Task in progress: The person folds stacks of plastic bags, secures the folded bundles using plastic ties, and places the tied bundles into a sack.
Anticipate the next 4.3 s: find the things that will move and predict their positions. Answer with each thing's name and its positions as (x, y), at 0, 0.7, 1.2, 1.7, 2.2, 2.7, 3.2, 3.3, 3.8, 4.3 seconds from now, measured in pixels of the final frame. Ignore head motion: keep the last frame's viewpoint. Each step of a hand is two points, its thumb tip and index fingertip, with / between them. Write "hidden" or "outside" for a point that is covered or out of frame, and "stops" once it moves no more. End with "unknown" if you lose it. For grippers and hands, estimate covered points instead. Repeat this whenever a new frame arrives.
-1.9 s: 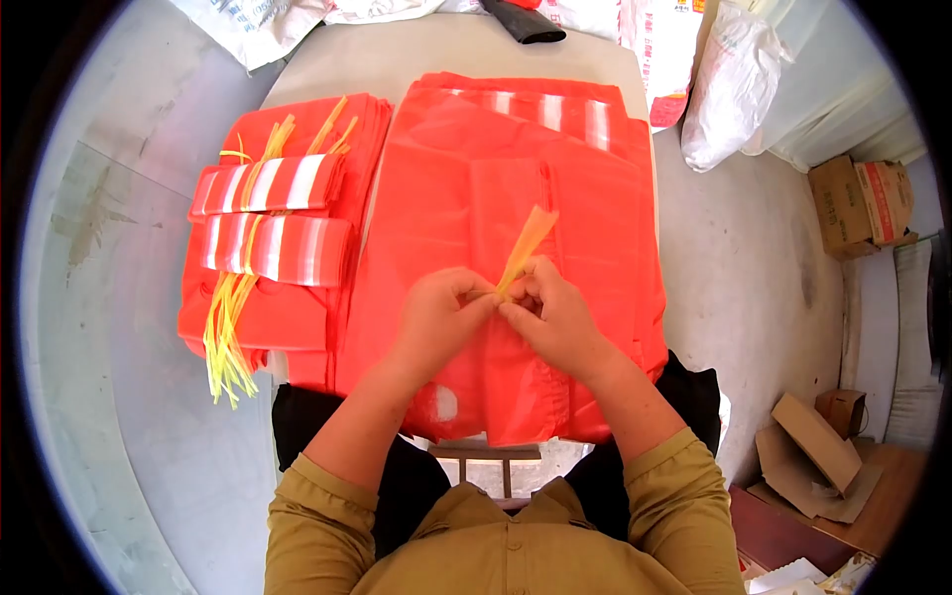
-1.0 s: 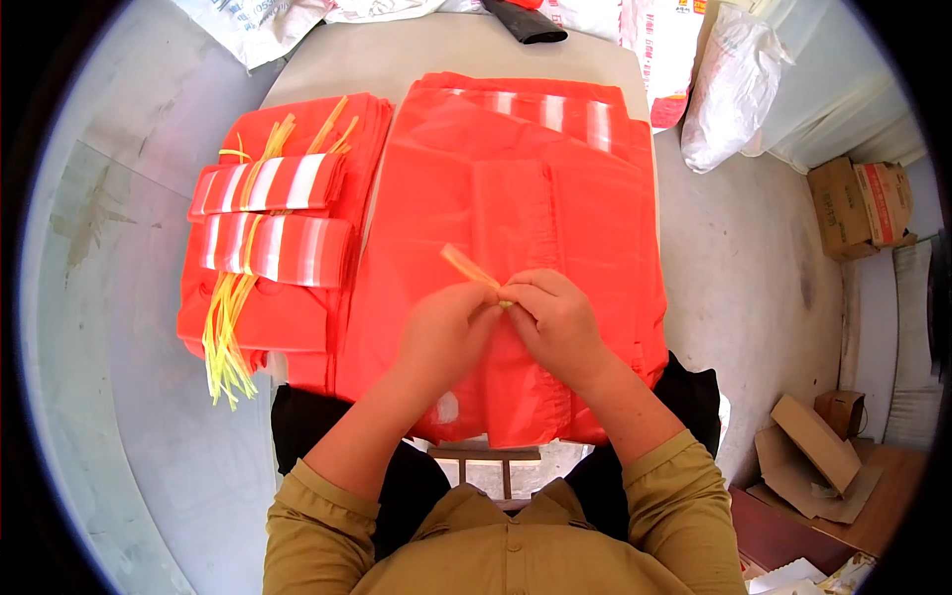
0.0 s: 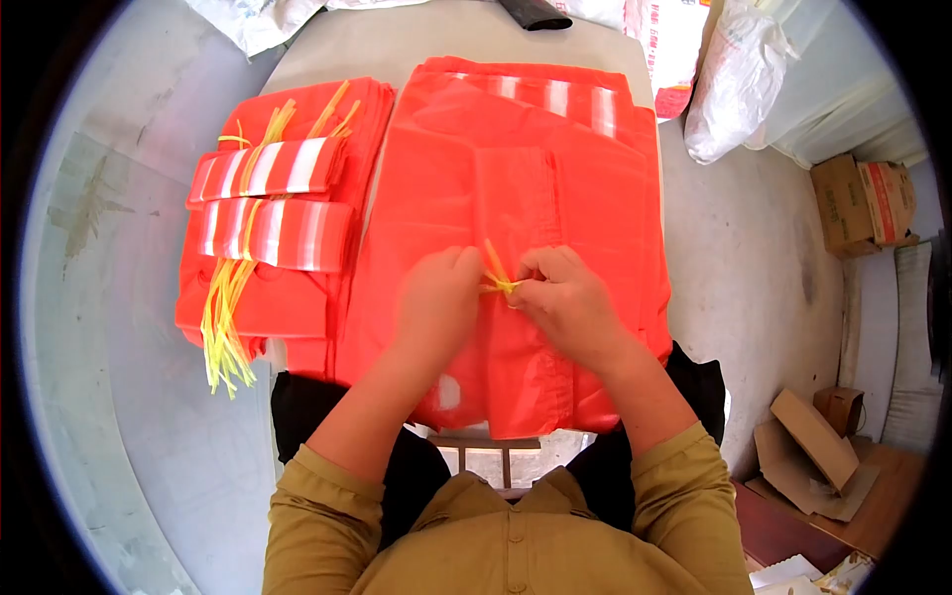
folded bundle of red plastic bags: (524, 287) (533, 302) (520, 321) (690, 433) (714, 452) (692, 454) (697, 450) (701, 451) (719, 459) (723, 451)
yellow plastic tie: (503, 284) (495, 322) (528, 372) (755, 458) (758, 486) (742, 486) (742, 472) (745, 472) (757, 473) (751, 463)
left hand: (471, 269)/(470, 262) (503, 339)/(500, 303) (505, 334)/(519, 319) (496, 321)/(490, 272) (486, 311)/(494, 262) unknown
right hand: (524, 300)/(517, 290) (559, 315)/(577, 235) (549, 364)/(571, 312) (676, 434)/(672, 366) (676, 478)/(685, 457) (655, 464)/(689, 458) (657, 444)/(697, 440) (661, 442)/(698, 436) (685, 449)/(696, 436) (675, 437)/(699, 432)

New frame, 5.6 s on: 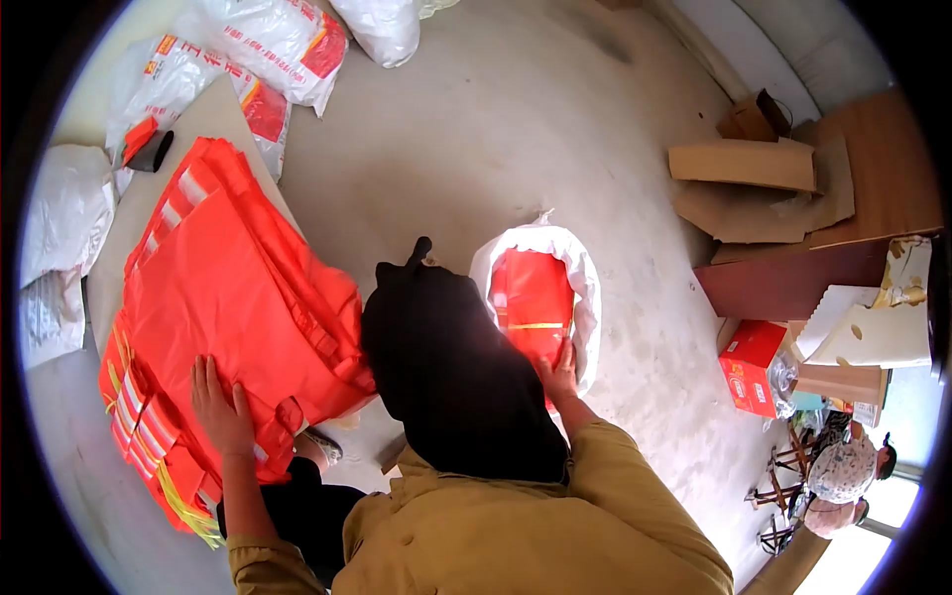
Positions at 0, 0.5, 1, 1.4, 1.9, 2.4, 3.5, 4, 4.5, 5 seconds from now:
folded bundle of red plastic bags: (535, 314) (547, 335) (547, 335) (547, 335) (547, 335) (547, 335) (547, 335) hidden hidden hidden
open white woven sack: (541, 306) (546, 315) (548, 315) (560, 315) (558, 322) (558, 316) (554, 300) (344, 347) hidden hidden
thin stack of red plastic bags: (223, 300) (223, 300) (223, 300) (223, 300) (223, 300) (223, 300) (223, 300) (223, 300) (223, 300) (231, 322)
left hand: (230, 386)/(207, 357) (233, 384)/(208, 357) (230, 383)/(207, 357) (230, 383)/(207, 357) (230, 381)/(207, 356) (229, 381)/(206, 357) (236, 386)/(207, 359) (209, 397)/(185, 369) (204, 391)/(182, 364) (214, 404)/(185, 370)
right hand: (539, 355)/(565, 334) (563, 387)/(563, 384) (565, 407)/(561, 398) (601, 401)/(597, 395) (567, 404)/(567, 397) (581, 400)/(593, 397) (570, 309)/(574, 302) (239, 378)/(202, 349) (257, 400)/(234, 404) (265, 414)/(252, 418)

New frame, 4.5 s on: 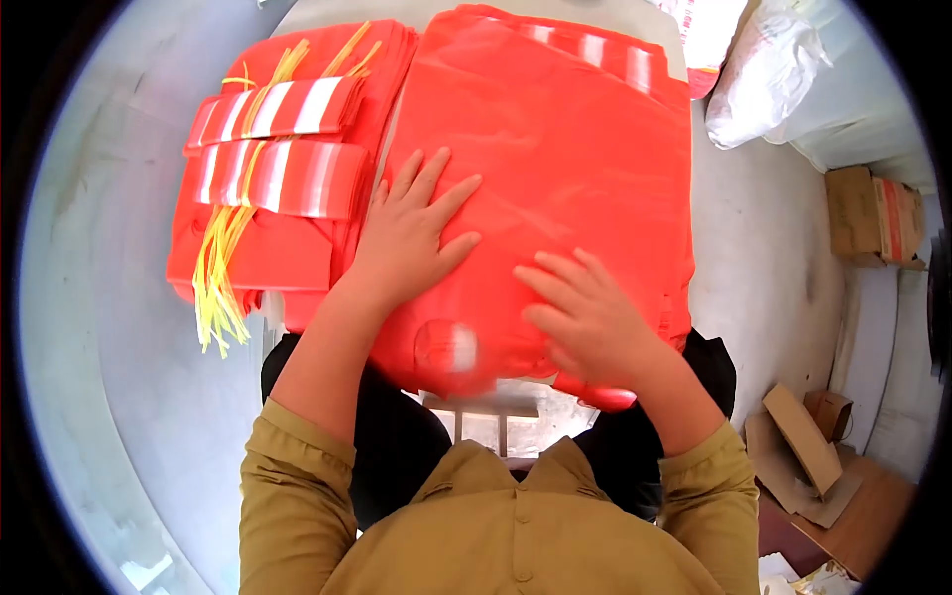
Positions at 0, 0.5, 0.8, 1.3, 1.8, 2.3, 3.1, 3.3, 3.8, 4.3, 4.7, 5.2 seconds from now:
left hand: (467, 235)/(470, 179) (469, 263)/(481, 195) (483, 358)/(507, 296) (447, 242)/(456, 224) (373, 201)/(384, 189) (376, 191)/(392, 180) (385, 295)/(363, 238) (378, 346)/(365, 259) (455, 307)/(446, 242) (485, 282)/(499, 258) (482, 302)/(490, 284) (498, 332)/(500, 315)
right hand: (557, 330)/(532, 309) (542, 346)/(532, 340) (554, 326)/(544, 314) (548, 309)/(533, 298) (581, 286)/(562, 283) (596, 285)/(585, 276) (564, 316)/(552, 316) (524, 369)/(519, 364) (525, 372)/(520, 367) (526, 373)/(524, 368) (525, 356)/(524, 346) (527, 329)/(526, 318)

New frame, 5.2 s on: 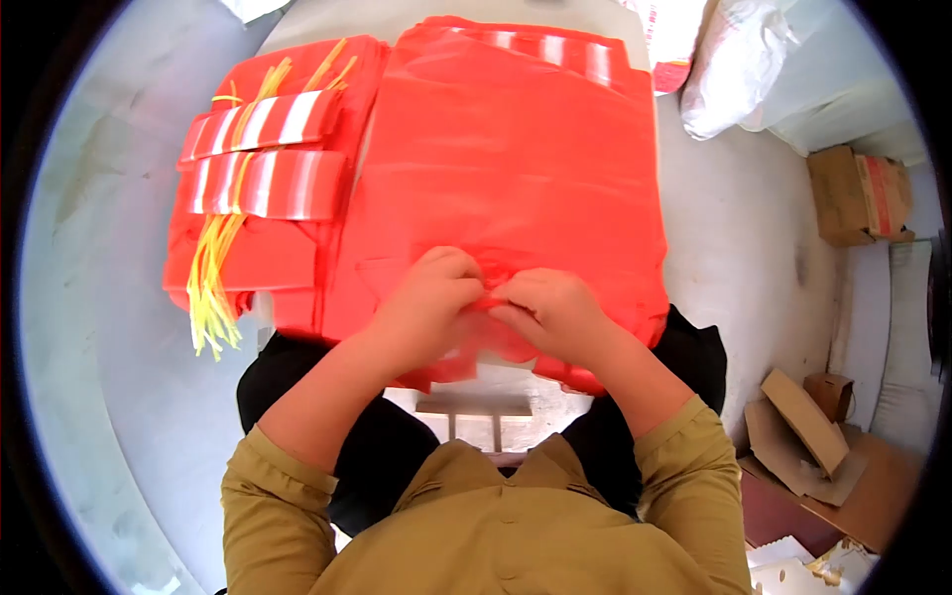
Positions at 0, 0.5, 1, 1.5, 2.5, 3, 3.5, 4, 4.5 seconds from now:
thin stack of red plastic bags: (506, 186) (520, 198) (521, 209) (515, 212) (505, 194) (504, 192) (503, 194) (512, 190) (511, 194)
left hand: (473, 316)/(473, 298) (473, 301)/(482, 279) (477, 297)/(486, 283) (475, 321)/(479, 310) (469, 336)/(477, 327) (466, 342)/(477, 329) (469, 341)/(483, 329) (483, 327)/(483, 317) (489, 308)/(480, 297)
right hand: (500, 309)/(498, 300) (657, 274)/(657, 250) (652, 261)/(652, 239) (609, 379)/(626, 335) (556, 298)/(545, 261) (514, 282)/(512, 260) (512, 293)/(522, 249) (522, 295)/(519, 252) (521, 337)/(513, 317)

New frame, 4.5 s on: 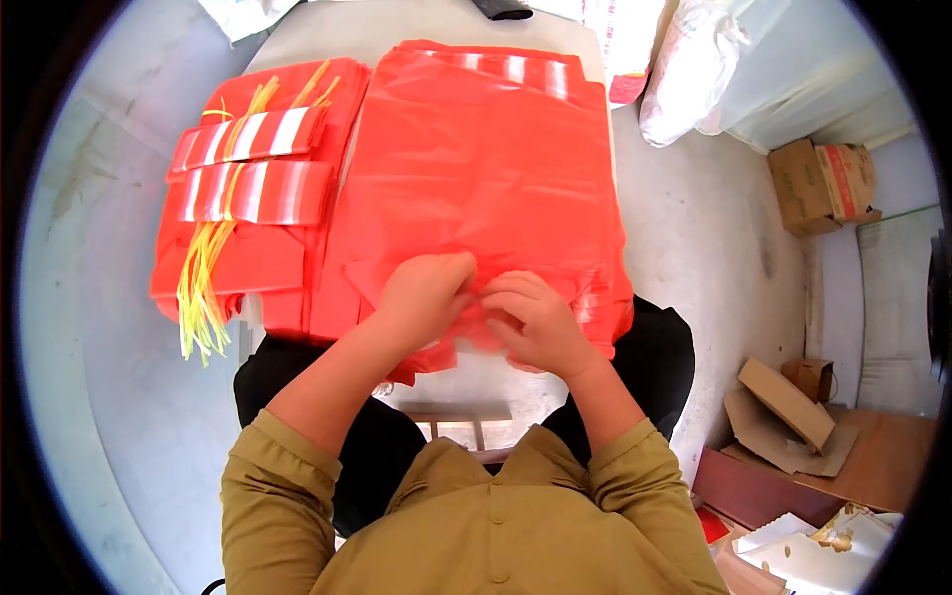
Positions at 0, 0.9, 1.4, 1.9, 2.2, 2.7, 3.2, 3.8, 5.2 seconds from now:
left hand: (465, 297)/(456, 287) (435, 306)/(458, 277) (429, 298)/(449, 270) (362, 288)/(396, 246) (357, 283)/(384, 247) (409, 303)/(410, 283) (401, 230)/(384, 241) (393, 264)/(381, 247) (381, 232)/(376, 244)
right hand: (496, 321)/(488, 302) (492, 308)/(481, 283) (496, 300)/(473, 269) (493, 296)/(472, 264) (504, 290)/(481, 254) (548, 293)/(528, 272) (552, 222)/(551, 204) (579, 228)/(578, 208) (607, 245)/(605, 223)

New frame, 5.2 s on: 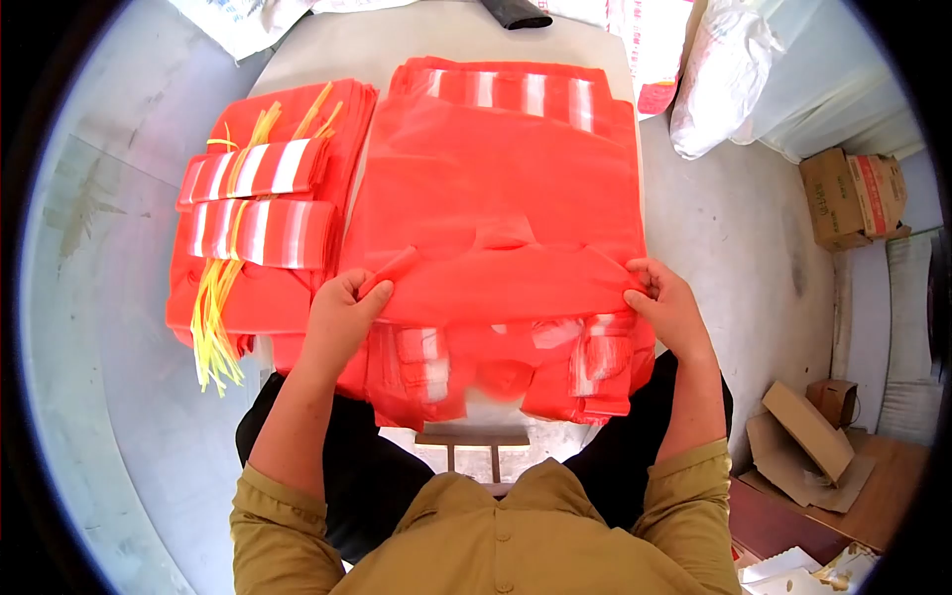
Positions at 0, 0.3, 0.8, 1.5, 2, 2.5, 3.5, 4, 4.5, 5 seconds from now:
left hand: (385, 283)/(383, 293) (406, 286)/(390, 271) (420, 301)/(423, 285) (424, 276)/(401, 260) (410, 273)/(385, 268) (411, 273)/(399, 256) (472, 335)/(498, 288) (447, 318)/(483, 266) (416, 279)/(416, 236) (420, 263)/(417, 248)
right hand: (630, 292)/(630, 266) (553, 285)/(547, 238) (503, 291)/(496, 239) (514, 261)/(539, 260) (579, 220)/(581, 207) (607, 264)/(604, 243) (548, 328)/(533, 277) (550, 314)/(532, 260) (552, 309)/(533, 261) (556, 308)/(537, 262)

